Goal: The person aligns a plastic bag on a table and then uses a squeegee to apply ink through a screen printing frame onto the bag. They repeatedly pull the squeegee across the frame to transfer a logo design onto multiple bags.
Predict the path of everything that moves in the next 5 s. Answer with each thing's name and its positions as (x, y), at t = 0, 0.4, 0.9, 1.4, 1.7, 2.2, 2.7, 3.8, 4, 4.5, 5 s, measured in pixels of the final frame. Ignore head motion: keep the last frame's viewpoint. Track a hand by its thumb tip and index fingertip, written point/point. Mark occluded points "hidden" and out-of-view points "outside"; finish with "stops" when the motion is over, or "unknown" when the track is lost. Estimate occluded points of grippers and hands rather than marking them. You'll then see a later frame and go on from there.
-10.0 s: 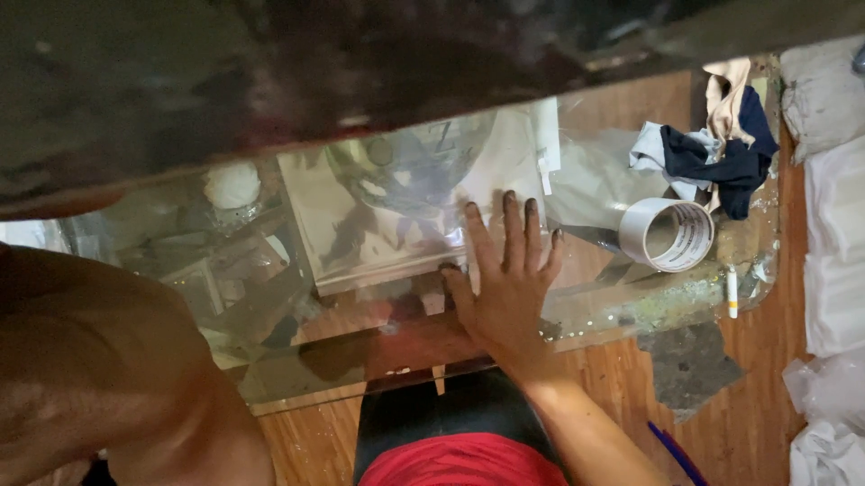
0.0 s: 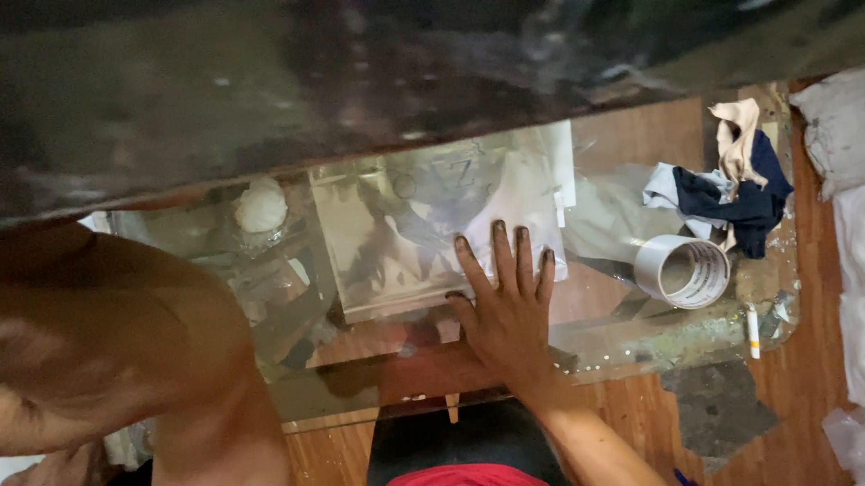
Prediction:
screen printing frame: (419, 74) (405, 86) (410, 92) (422, 92) (429, 92) (413, 85) (133, 186) hidden hidden (184, 168) (198, 171)
clear plastic bag: (435, 209) (433, 220) (434, 220) (440, 209) (443, 210) (434, 209) (238, 410) (359, 236) (369, 224) (369, 221) (382, 211)
left hand: outside/(79, 382) outside/(58, 294) (4, 257)/(70, 251) (66, 236)/(120, 227) (95, 230)/(151, 218) (117, 218)/(194, 201) (32, 388)/(169, 310) outside/(12, 207) unknown
right hand: (447, 297)/(456, 242) (445, 303)/(457, 249) (446, 300)/(456, 246) (451, 300)/(463, 248) (456, 299)/(472, 245) (462, 301)/(483, 249) (543, 320)/(579, 267) (422, 286)/(433, 230) (424, 281)/(436, 226) (451, 321)/(457, 268) (467, 319)/(477, 263)

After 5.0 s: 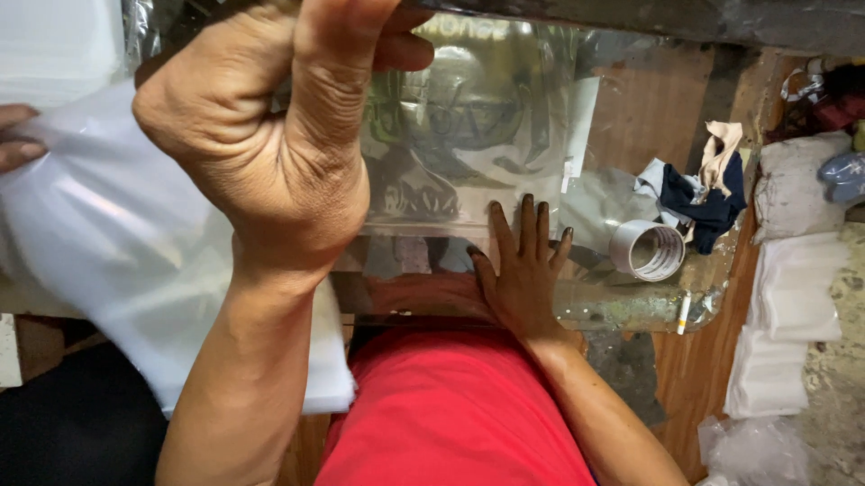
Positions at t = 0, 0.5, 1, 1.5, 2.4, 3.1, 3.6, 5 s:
screen printing frame: (568, 11) outside outside outside outside outside outside outside
clear plastic bag: (466, 124) (471, 161) (471, 161) hidden hidden hidden hidden hidden
stack of translucent plastic bags: (155, 257) (155, 257) (155, 257) (155, 257) (155, 257) (155, 257) (155, 257) (493, 103)
left hand: outside/(408, 19) (372, 19)/(404, 38) (371, 282)/(396, 279) (439, 445)/(443, 435) (415, 342)/(403, 322) (432, 260)/(434, 261) (434, 227)/(477, 254) (388, 238)/(350, 216)
right hand: (475, 251)/(496, 205) (750, 244)/(844, 230) (845, 127)/(807, 148) outside outside outside outside outside

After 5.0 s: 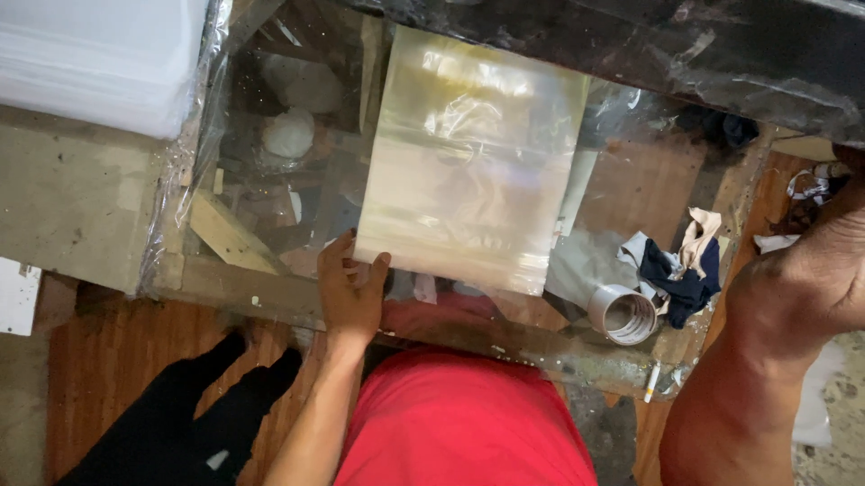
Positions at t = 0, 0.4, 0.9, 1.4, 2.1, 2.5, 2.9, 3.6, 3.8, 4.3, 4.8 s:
screen printing frame: (622, 40) (594, 15) (516, 14) (545, 38) (509, 6) outside (507, 2) (485, 35) (527, 74) (515, 126) (476, 140)
stack of translucent plastic bags: (470, 162) (469, 159) (466, 171) (469, 167) (467, 164) (460, 169) (458, 169) (471, 184) (471, 184) hidden hidden
left hand: (382, 256)/(352, 231) (381, 185)/(347, 156) (389, 134)/(373, 125) (395, 127)/(382, 112) (389, 106)/(379, 92) (446, 161)/(439, 117) (444, 170)/(442, 132) (421, 182)/(404, 131) (276, 203)/(287, 182) (327, 303)/(293, 287) (360, 295)/(329, 302)
right hand: outside/(833, 142) outside/(831, 151) outside/(807, 184) outside/(819, 174) outside/(821, 167) outside/(812, 168) outside/(816, 174) (861, 196)/(851, 164) (835, 226)/outside (597, 328)/(638, 323) (715, 279)/(770, 247)

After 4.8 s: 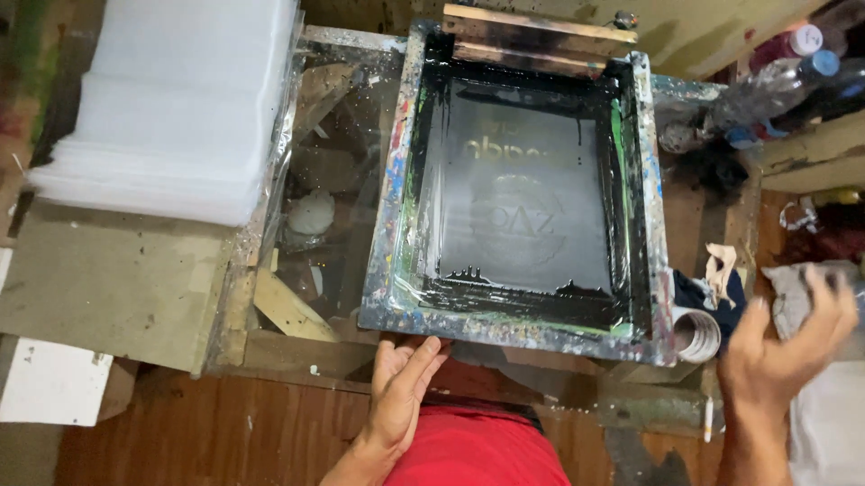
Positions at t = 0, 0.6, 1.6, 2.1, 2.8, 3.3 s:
screen printing frame: (520, 203) (513, 202) (507, 183) stops
wooden-handled squeegee: (538, 32) (536, 48) (526, 290) (526, 255) (505, 252) (508, 226)
left hand: (431, 347)/(401, 358) (428, 331)/(407, 355) (428, 324)/(413, 316) (430, 333)/(414, 321) (433, 334)/(417, 328) (433, 331)/(417, 320)
right hand: (753, 299)/(795, 265) (529, 70)/(542, 35) (520, 295)/(516, 277) (523, 257)/(516, 237) (509, 268)/(498, 234) (508, 253)/(492, 208)

